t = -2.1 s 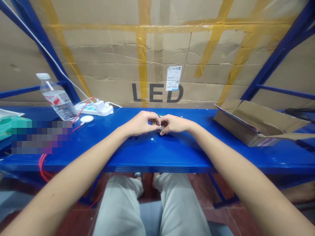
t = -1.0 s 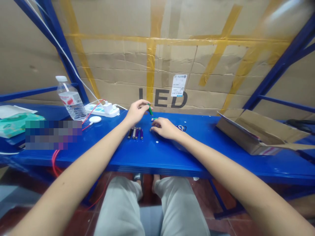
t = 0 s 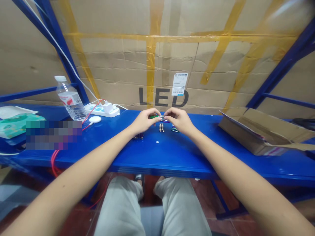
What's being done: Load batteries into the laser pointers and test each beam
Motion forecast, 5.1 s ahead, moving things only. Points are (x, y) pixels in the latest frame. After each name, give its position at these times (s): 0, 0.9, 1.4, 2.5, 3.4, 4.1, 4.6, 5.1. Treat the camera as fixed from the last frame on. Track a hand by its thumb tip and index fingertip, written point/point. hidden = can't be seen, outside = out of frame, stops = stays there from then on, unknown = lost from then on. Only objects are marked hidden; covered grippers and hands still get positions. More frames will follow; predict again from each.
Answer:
green laser pointer: (155, 117) (160, 123) (162, 122) (165, 121) (158, 116) stops
green carabiner clip: (174, 130) hidden hidden hidden (173, 129) (166, 131) (168, 131) (170, 129)
left hand: (162, 119)/(161, 117) (164, 125)/(163, 125) (163, 123)/(162, 125) (162, 123)/(163, 129) (159, 117)/(160, 117) stops
right hand: (164, 117)/(165, 117) (165, 124)/(171, 128) (166, 123)/(173, 128) (166, 123)/(170, 127) (176, 133)/(175, 133) (165, 133)/(168, 132) (170, 133)/(171, 133) (170, 133)/(173, 132)

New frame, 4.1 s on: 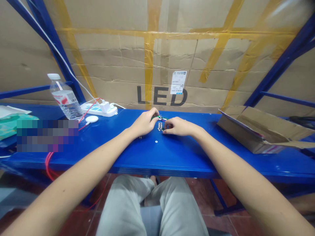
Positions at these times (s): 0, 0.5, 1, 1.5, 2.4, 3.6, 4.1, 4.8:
green carabiner clip: (164, 130) (167, 130) (168, 129) (166, 121) (164, 118) (166, 116) hidden hidden
left hand: (158, 118)/(159, 117) (157, 117)/(158, 116) (157, 117)/(158, 117) (161, 125)/(163, 124) (159, 119)/(160, 116) (154, 115)/(155, 112) (164, 116)/(164, 112) (144, 97)/(156, 101)
right hand: (164, 132)/(167, 132) (169, 133)/(170, 133) (169, 132)/(172, 131) (165, 123)/(165, 119) (166, 118)/(160, 121) (168, 119)/(162, 117) (163, 120)/(164, 124) (166, 118)/(165, 122)

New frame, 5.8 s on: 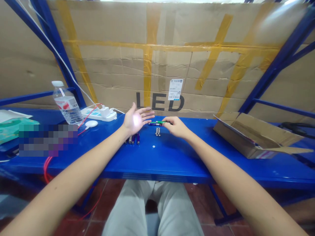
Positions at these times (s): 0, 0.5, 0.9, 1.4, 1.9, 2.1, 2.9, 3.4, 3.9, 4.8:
left hand: (136, 101)/(152, 109) (134, 100)/(151, 108) (133, 100)/(151, 108) (135, 101)/(152, 109) (136, 101)/(152, 109) (144, 105)/(153, 112) (156, 123)/(153, 121) (153, 120)/(153, 119) (149, 121)/(152, 121) (147, 117)/(150, 115)
right hand: (163, 124)/(162, 127) (164, 123)/(163, 127) (163, 123)/(162, 127) (163, 123)/(164, 127) (162, 122)/(163, 126) (162, 122)/(162, 126) (164, 125)/(167, 120) (166, 121)/(165, 121) (163, 121)/(161, 121) (165, 121)/(162, 123)

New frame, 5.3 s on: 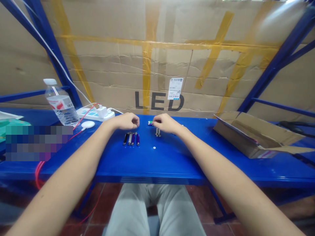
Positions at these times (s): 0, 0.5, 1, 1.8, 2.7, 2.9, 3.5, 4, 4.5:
purple laser pointer: (138, 140) (138, 140) (154, 141) (165, 118) (165, 119) (164, 120) (164, 122) stops
silver button battery: hidden hidden hidden hidden hidden (155, 137) (155, 138) (155, 140) (163, 127)
left hand: (134, 127)/(137, 128) (135, 131)/(139, 132) (147, 134)/(149, 133) (153, 132)/(158, 136) (150, 133)/(157, 137) (149, 133)/(156, 139) (155, 136)/(157, 138) (156, 140)/(155, 142) (164, 126)/(164, 127)
right hand: (154, 123)/(154, 127) (140, 142)/(138, 143) (159, 147)/(155, 141) (167, 122)/(169, 122) (167, 124)/(168, 124) (167, 125)/(167, 124) (167, 129)/(164, 126) (167, 130)/(163, 128) (165, 130)/(161, 129)

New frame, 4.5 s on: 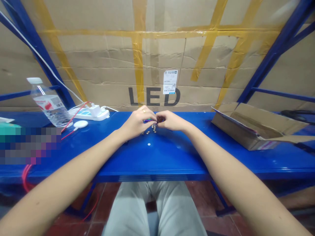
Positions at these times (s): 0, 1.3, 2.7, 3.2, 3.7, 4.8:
left hand: (157, 121)/(157, 123) (154, 121)/(156, 118) (158, 128)/(151, 123) (157, 127)/(148, 123) (159, 129)/(148, 123) (155, 120)/(153, 119)
right hand: (159, 126)/(155, 124) (160, 121)/(155, 121) (153, 112)/(157, 115) (150, 114)/(156, 117) (150, 116)/(155, 119) (154, 108)/(161, 114)

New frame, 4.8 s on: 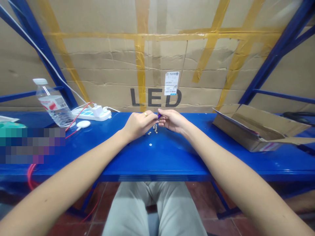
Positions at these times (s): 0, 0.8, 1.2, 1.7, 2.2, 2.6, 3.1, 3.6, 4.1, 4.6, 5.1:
left hand: (157, 120)/(155, 120) (156, 120)/(155, 120) (157, 120)/(156, 118) (157, 121)/(155, 118) (157, 121)/(160, 117) (156, 117)/(158, 113) (156, 119)/(156, 116) (148, 129)/(153, 133) (144, 127)/(148, 131) (144, 128)/(143, 130) (142, 128)/(143, 130)
right hand: (156, 108)/(163, 114) (156, 108)/(163, 114) (156, 112)/(161, 115) (157, 117)/(159, 117) (158, 117)/(158, 117) (158, 118)/(158, 114) (156, 122)/(157, 119) (159, 126)/(160, 121) (159, 126)/(159, 122) (157, 128)/(157, 125) (157, 128)/(158, 124)

